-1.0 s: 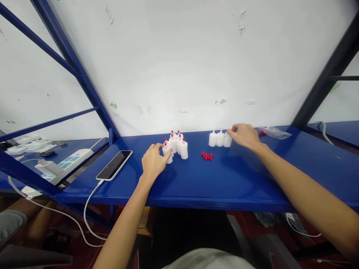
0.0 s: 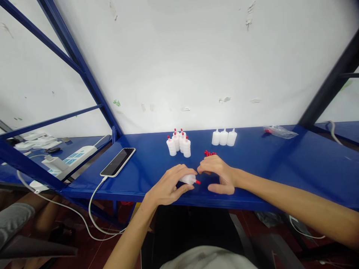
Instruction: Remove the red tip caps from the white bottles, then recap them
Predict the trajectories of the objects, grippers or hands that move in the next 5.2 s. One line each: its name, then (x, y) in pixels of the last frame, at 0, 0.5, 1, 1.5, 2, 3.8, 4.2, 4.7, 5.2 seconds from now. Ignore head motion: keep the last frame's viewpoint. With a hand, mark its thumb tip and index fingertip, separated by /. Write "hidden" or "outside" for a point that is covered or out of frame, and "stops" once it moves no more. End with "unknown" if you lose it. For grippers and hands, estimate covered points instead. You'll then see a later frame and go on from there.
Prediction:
smartphone in white case: (118, 162) (118, 162) (118, 162) (118, 162) (118, 162) hidden (232, 257) (211, 237) (209, 235)
white charging cable: (90, 212) (90, 212) (90, 212) (90, 212) (90, 212) hidden hidden (177, 249) (164, 226)
bottle-shaped stack of white red-tipped lids: (189, 179) (188, 175) (191, 173) (166, 161) (184, 172) (193, 167) (195, 165) (197, 162) (196, 162)
left hand: (195, 188)/(197, 179) (195, 180)/(194, 174) (194, 175)/(193, 167) (163, 155)/(168, 161) (189, 171)/(187, 173) unknown
right hand: (205, 181)/(202, 179) (194, 175)/(199, 174) (194, 167)/(203, 174) (215, 143)/(223, 148) (218, 159)/(223, 159) (193, 168)/(195, 160) (195, 165)/(195, 158) (196, 161)/(192, 155) (195, 163)/(193, 154)

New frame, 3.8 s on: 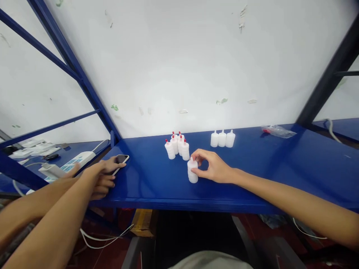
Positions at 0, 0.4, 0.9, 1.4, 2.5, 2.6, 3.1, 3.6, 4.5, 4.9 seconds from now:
smartphone in white case: hidden (236, 266) (214, 243) stops
white charging cable: hidden hidden (179, 256) (165, 234) stops
bottle-shaped stack of white red-tipped lids: (193, 171) (195, 169) (196, 166) (196, 166) (184, 175) (185, 174) (178, 175) (179, 176) (181, 174) (179, 172)
white nozzle lid: hidden hidden hidden (195, 158) (211, 146) stops
white nozzle lid: hidden hidden hidden hidden hidden hidden (179, 173) (181, 174) (209, 142) (212, 145)
right hand: (193, 171)/(195, 164) (195, 169)/(195, 161) (196, 165)/(192, 159) (195, 166)/(193, 157) (211, 147)/(215, 151) (201, 155)/(205, 157) (199, 165)/(209, 171) (209, 161)/(207, 163) (211, 141)/(216, 147) (214, 141)/(218, 147)

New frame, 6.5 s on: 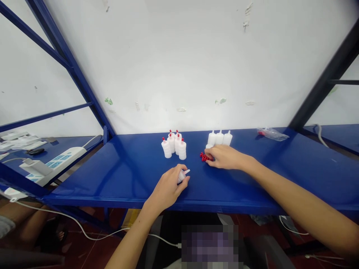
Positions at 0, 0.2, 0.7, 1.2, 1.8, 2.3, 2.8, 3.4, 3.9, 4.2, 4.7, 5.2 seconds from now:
left hand: (188, 177)/(188, 174) (191, 180)/(189, 175) (188, 175)/(189, 173) (190, 178)/(189, 173) (192, 182)/(190, 184) (191, 181)/(189, 184) (190, 178)/(190, 177) (192, 180)/(192, 175) (186, 175)/(188, 169) (192, 178)/(190, 176) (192, 181)/(187, 185) (191, 179)/(185, 179)
right hand: (207, 162)/(213, 161) (193, 173)/(198, 172) (211, 139)/(215, 144) (190, 171)/(194, 170) (188, 173)/(198, 178) (188, 177)/(197, 180) (206, 159)/(206, 161) (197, 170)/(196, 168) (208, 141)/(211, 146) (212, 136)/(214, 140) (187, 182)/(193, 184) (208, 157)/(212, 160)

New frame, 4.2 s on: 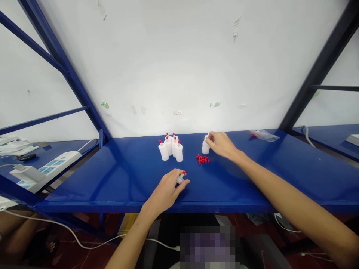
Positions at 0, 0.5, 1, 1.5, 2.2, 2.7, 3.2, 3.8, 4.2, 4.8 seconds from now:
bottle-shaped stack of white red-tipped lids: (181, 178) (180, 182) (179, 182) (180, 182) (205, 140) (206, 142) (206, 146) stops
bottle-shaped stack of white red-tipped lids: (179, 152) (179, 152) (179, 152) (179, 152) (179, 152) (179, 153) (180, 170) (172, 172) (172, 172) (173, 176)
left hand: (188, 180)/(187, 178) (189, 183)/(184, 187) (187, 181)/(182, 181) (189, 183)/(184, 182) (179, 155)/(179, 148) (182, 153)/(178, 148) (183, 169)/(184, 166) (176, 167)/(177, 172) (177, 168)/(178, 171) (178, 170)/(179, 173)
right hand: (208, 139)/(210, 142) (184, 184)/(190, 185) (204, 159)/(208, 162) (202, 167)/(209, 168) (206, 134)/(212, 140) (206, 140)/(212, 142) (202, 169)/(205, 155) (193, 164)/(199, 157) (187, 164)/(193, 159) (209, 159)/(211, 162)

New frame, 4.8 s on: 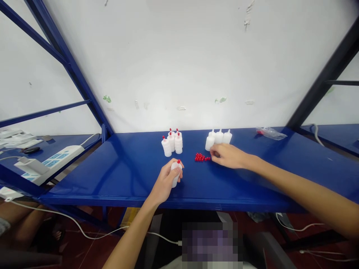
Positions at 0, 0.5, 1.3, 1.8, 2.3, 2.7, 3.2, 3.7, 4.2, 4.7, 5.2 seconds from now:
bottle-shaped stack of white red-tipped lids: (176, 172) (181, 172) (183, 172) (186, 174) (187, 176) (183, 172) (186, 176) (190, 178) (184, 174) stops
white nozzle lid: hidden hidden hidden (188, 172) (191, 173) (220, 149) stops
white nozzle lid: hidden hidden hidden hidden hidden hidden hidden hidden (185, 173) (188, 174) (206, 158)
left hand: (181, 166)/(183, 169) (188, 172)/(186, 172) (188, 173)/(185, 171) (193, 177)/(190, 171) (197, 182)/(192, 168) (190, 172)/(188, 171) (192, 179)/(191, 173) (194, 179)/(194, 177) (190, 175)/(189, 169) (194, 177)/(192, 172) (195, 178)/(193, 167)
right hand: (212, 156)/(214, 159) (202, 160)/(207, 162) (208, 152)/(217, 157) (211, 159)/(213, 162) (199, 173)/(201, 175) (221, 145)/(226, 152) (198, 176)/(198, 171) (194, 173)/(203, 181) (213, 158)/(217, 161) (210, 159)/(213, 161) (210, 155)/(214, 160)

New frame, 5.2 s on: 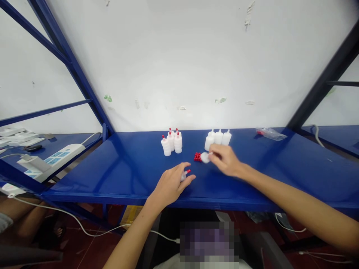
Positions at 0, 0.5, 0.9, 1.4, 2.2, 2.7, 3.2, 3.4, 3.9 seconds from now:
white nozzle lid: (205, 158) (217, 146) stops
left hand: (194, 178)/(192, 166) (187, 173)/(188, 174) (193, 178)/(193, 174) (189, 177)/(193, 174) (197, 181)/(194, 175) (195, 177)/(191, 177) (189, 174)/(190, 174) (196, 180)/(194, 175) (196, 181)/(195, 180)
right hand: (209, 155)/(213, 160) (220, 144)/(222, 147) (197, 175)/(197, 173) (206, 155)/(215, 163) (205, 160)/(207, 161) (219, 142)/(221, 147) (217, 141)/(222, 147) (199, 168)/(213, 170) (194, 173)/(203, 179)

